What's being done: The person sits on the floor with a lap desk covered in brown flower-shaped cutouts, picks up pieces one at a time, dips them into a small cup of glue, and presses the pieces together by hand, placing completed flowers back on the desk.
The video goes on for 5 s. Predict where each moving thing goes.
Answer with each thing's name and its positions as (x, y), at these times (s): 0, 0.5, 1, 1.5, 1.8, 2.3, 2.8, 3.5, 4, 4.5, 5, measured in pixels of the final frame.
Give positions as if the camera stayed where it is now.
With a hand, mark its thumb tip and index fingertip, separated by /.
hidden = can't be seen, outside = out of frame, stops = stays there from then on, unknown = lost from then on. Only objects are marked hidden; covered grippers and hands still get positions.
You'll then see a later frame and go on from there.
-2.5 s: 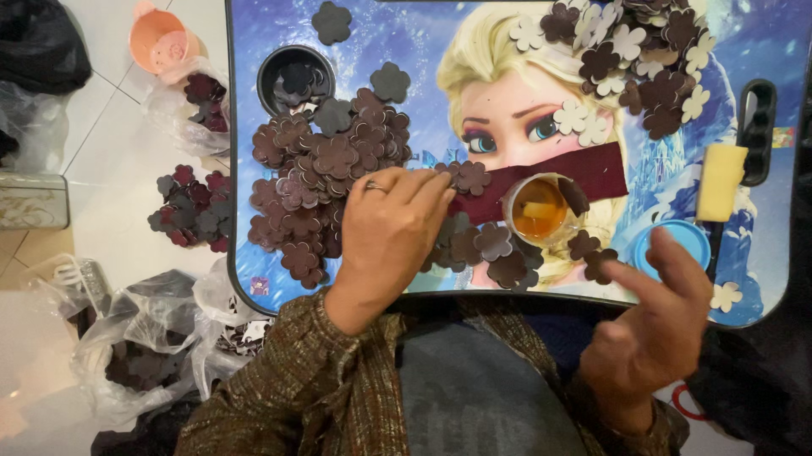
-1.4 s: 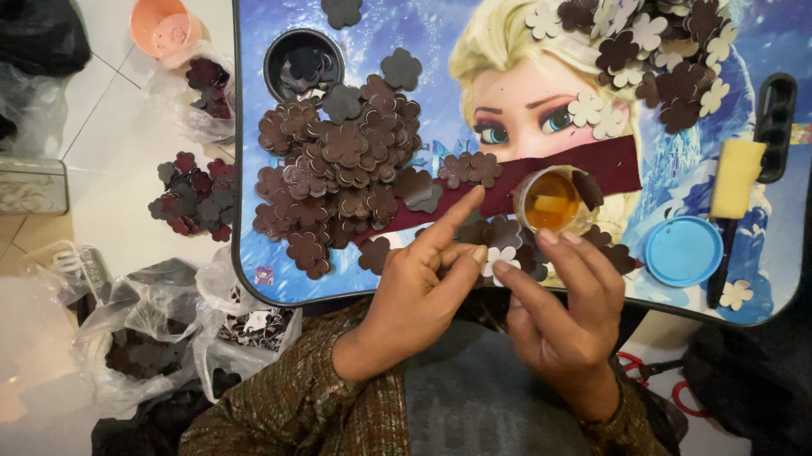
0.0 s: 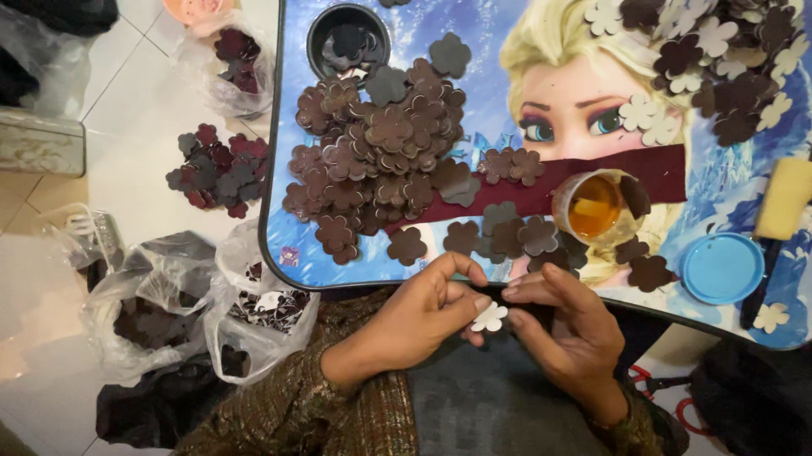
small brown flower cutout with white back: (490, 317) (511, 306) (513, 300) (533, 297) (513, 293) (505, 290) (502, 284) (500, 280) (504, 280) stops
large brown flower cutout: (462, 237) (462, 237) (472, 241) (500, 281) (504, 287) (502, 289) (500, 282) (499, 279) (503, 279) stops
left hand: (484, 300)/(484, 285) (455, 261)/(446, 241) (466, 241)/(465, 231) (477, 274)/(488, 241) (473, 260)/(496, 233) (475, 265)/(492, 234) (493, 287)/(485, 219) (492, 284)/(480, 210) (490, 282)/(467, 204) (493, 286)/(471, 208) (490, 279)/(469, 208)
right hand: (512, 317)/(549, 262) (537, 309)/(574, 262) (537, 306)/(572, 265) (563, 299)/(596, 248) (543, 296)/(570, 239) (531, 294)/(562, 238) (536, 291)/(573, 235) (535, 290)/(562, 231) (519, 293)/(551, 231) stops

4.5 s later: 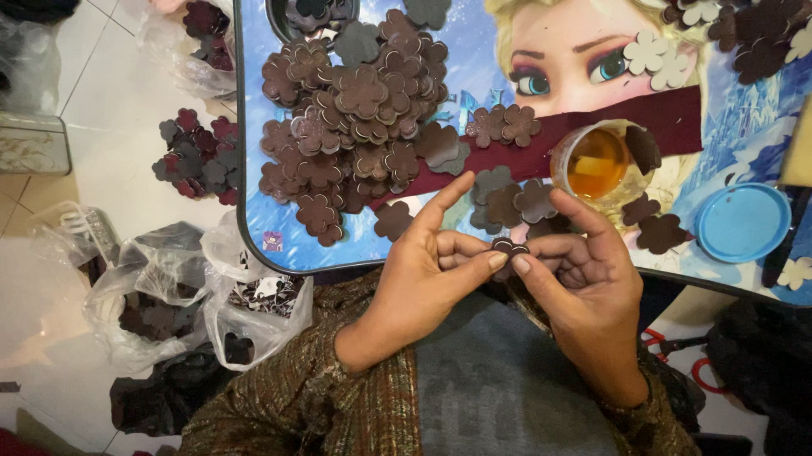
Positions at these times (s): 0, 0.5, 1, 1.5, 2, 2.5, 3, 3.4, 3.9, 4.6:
small brown flower cutout with white back: (509, 256) (510, 254) (512, 251) (511, 249) (510, 251) (517, 256) (461, 207) hidden hidden hidden
large brown flower cutout: (509, 255) (510, 253) (512, 249) (511, 248) (509, 249) (516, 255) (461, 208) hidden hidden hidden
large dark brown flower cutout: (436, 142) (436, 142) (436, 142) (436, 142) (436, 142) (436, 142) (436, 142) (436, 142) (436, 142) (486, 220)
gray flower cutout: (450, 155) (450, 155) (450, 155) (450, 155) (450, 155) (450, 155) (450, 155) (450, 155) (449, 157) (488, 200)
left hand: (494, 259)/(467, 178) (490, 252)/(465, 178) (501, 276)/(464, 177) (500, 273)/(465, 178) (500, 262)/(474, 177) (503, 273)/(488, 182) (455, 220)/(442, 154) (382, 123)/(347, 72) (383, 187)/(374, 158) (465, 208)/(463, 157)
right hand: (523, 262)/(557, 193) (523, 261)/(559, 190) (527, 258)/(563, 188) (526, 260)/(563, 191) (523, 263)/(563, 191) (535, 266)/(585, 190) (529, 265)/(585, 184) (544, 255)/(607, 188) (463, 171)/(466, 104) (524, 209)/(560, 129)

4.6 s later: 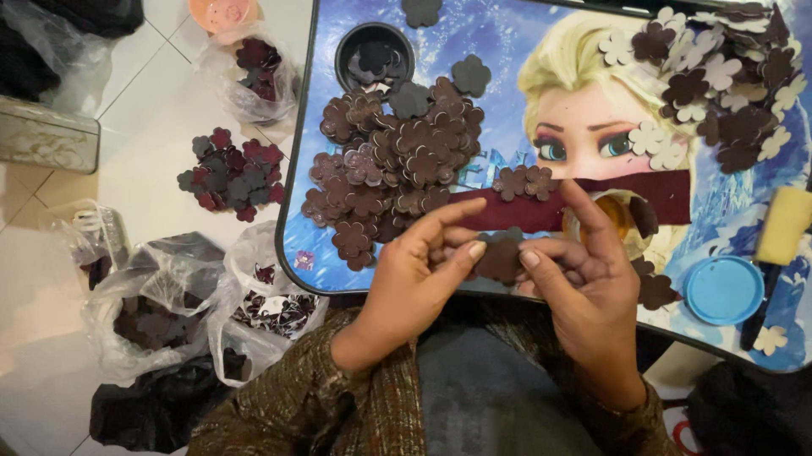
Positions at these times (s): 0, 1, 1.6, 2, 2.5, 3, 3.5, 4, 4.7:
large dark brown flower cutout: (499, 261) (515, 268) hidden hidden hidden hidden hidden hidden hidden
gray flower cutout: (502, 243) hidden (462, 253) (461, 253) (459, 254) (465, 257) hidden hidden hidden
left hand: (480, 249)/(482, 203) (456, 240)/(456, 215) (456, 271)/(450, 244) (456, 250)/(462, 230) (426, 249)/(429, 233) (428, 270)/(425, 252) (451, 293)/(447, 262) (434, 267)/(429, 260) (510, 285)/(514, 249)
right hand: (531, 256)/(567, 189) (546, 276)/(609, 213) (577, 273)/(640, 242) (611, 262)/(636, 241) (508, 282)/(530, 254) (484, 258)/(519, 207) (572, 268)/(643, 231) (611, 269)/(674, 239) (578, 287)/(621, 256)

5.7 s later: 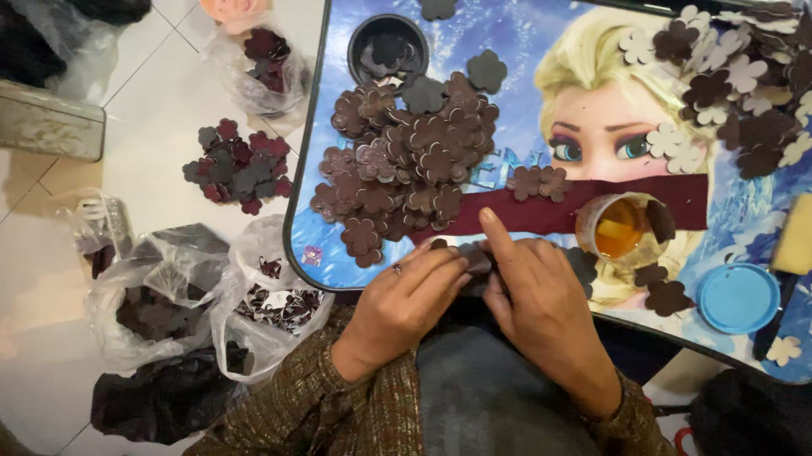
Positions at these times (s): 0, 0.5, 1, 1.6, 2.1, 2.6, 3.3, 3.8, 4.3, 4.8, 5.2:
small brown flower cutout with white back: (525, 182) (525, 182) (525, 182) (525, 182) (522, 189) (518, 195) (536, 265) (539, 287) (534, 285) (531, 309) (562, 308)
glossy brown flower cutout: (543, 247) (536, 242) (527, 254) (527, 254) hidden hidden hidden hidden hidden hidden hidden
left hand: (463, 278)/(459, 261) (462, 278)/(463, 254) (471, 285)/(468, 268) (489, 270)/(488, 246) (518, 211)/(519, 185) (507, 205)/(512, 187) (519, 256)/(527, 251) (525, 275)/(527, 280) (522, 270)/(525, 282) (523, 288)/(532, 292) (505, 252)/(509, 235)
right hand: (495, 274)/(489, 208) (552, 258)/(622, 195) (555, 281)/(620, 233) (563, 274)/(633, 240) (574, 254)/(615, 225) (577, 281)/(619, 259) (578, 331)/(584, 309) (562, 315)/(546, 290) (559, 317)/(547, 288) (547, 316)/(595, 298) (580, 319)/(643, 298)

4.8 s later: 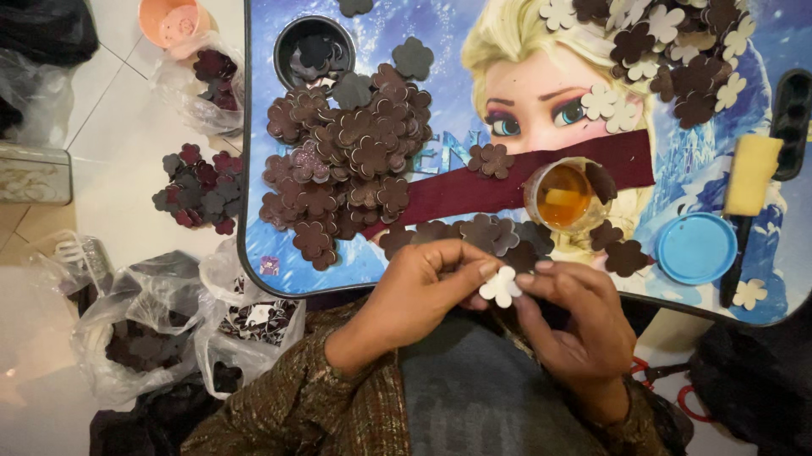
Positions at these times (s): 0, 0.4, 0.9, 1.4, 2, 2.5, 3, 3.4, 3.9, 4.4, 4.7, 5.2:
small brown flower cutout with white back: (500, 286) (532, 281) (524, 279) (486, 293) (506, 288) (504, 274) (499, 275) (496, 275) (492, 269) (499, 270) stops
large brown flower cutout: hidden hidden hidden hidden (492, 250) (495, 272) (496, 274) (494, 274) (491, 268) (498, 268) stops
left hand: (490, 267)/(503, 270) (466, 234)/(466, 216) (475, 242)/(476, 230) (457, 237)/(458, 224) (469, 244)/(488, 216) (469, 250)/(497, 228) (469, 249)/(493, 228) (471, 251)/(491, 224) (488, 273)/(484, 213) stops
right hand: (519, 291)/(557, 266) (553, 290)/(605, 259) (541, 290)/(586, 257) (509, 297)/(543, 239) (534, 291)/(585, 218) (533, 273)/(577, 205) (526, 272)/(575, 204) (523, 272)/(575, 205) (547, 267)/(597, 203) (520, 272)/(563, 205) (517, 273)/(553, 207) (514, 276)/(551, 206)

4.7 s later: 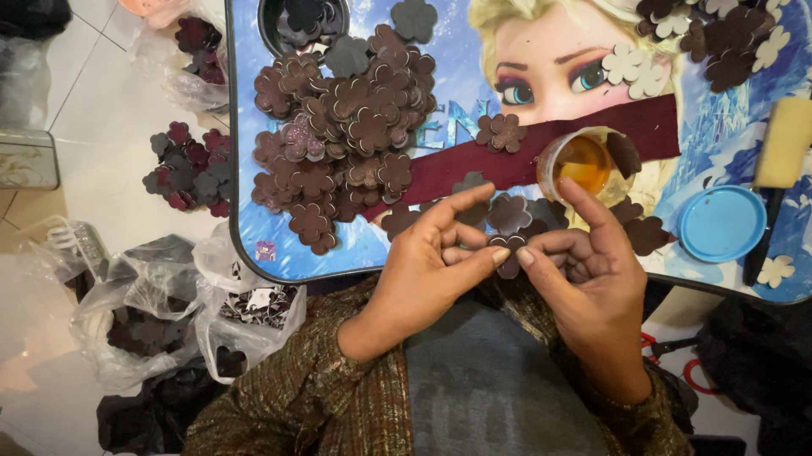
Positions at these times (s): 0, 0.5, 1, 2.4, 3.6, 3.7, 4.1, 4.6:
small brown flower cutout with white back: (509, 256) (509, 257) (514, 254) (508, 262) (504, 249) (503, 247) (497, 251) (594, 297)
large brown flower cutout: (507, 255) (508, 255) (513, 253) (507, 261) (502, 248) (501, 246) (493, 250) (486, 242)
left hand: (497, 255)/(488, 191) (496, 255)/(490, 191) (483, 234)/(485, 187) (498, 261)/(486, 183) (490, 249)/(473, 178) (490, 247)/(474, 178) (486, 240)/(478, 175) (471, 230)/(457, 168)
right hand: (527, 255)/(566, 184) (524, 257)/(564, 183) (533, 257)/(576, 180) (545, 255)/(576, 187) (525, 265)/(589, 186) (520, 262)/(602, 191) (515, 251)/(565, 209) (640, 292)/(731, 251)

